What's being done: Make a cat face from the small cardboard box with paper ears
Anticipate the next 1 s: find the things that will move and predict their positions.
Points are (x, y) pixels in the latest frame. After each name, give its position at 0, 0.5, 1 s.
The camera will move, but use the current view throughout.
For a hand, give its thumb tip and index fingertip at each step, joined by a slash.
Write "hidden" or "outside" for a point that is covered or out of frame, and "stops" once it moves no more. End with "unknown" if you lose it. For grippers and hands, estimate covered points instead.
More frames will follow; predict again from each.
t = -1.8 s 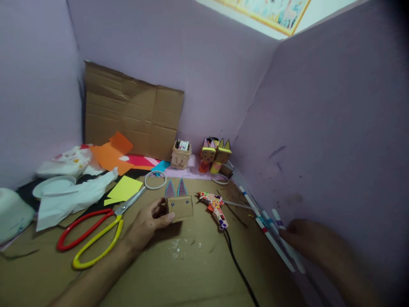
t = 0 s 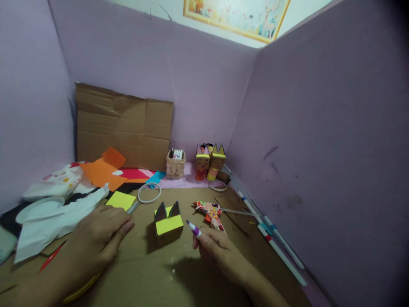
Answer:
white marker with purple band: (202, 237) (213, 229) (191, 229)
white marker cap: (155, 259) (141, 241) hidden
left hand: (132, 221)/(124, 237) (151, 234)/(149, 201) (163, 238)/(163, 205)
right hand: (199, 233)/(195, 251) (209, 220)/(201, 209) (190, 246)/(189, 207)

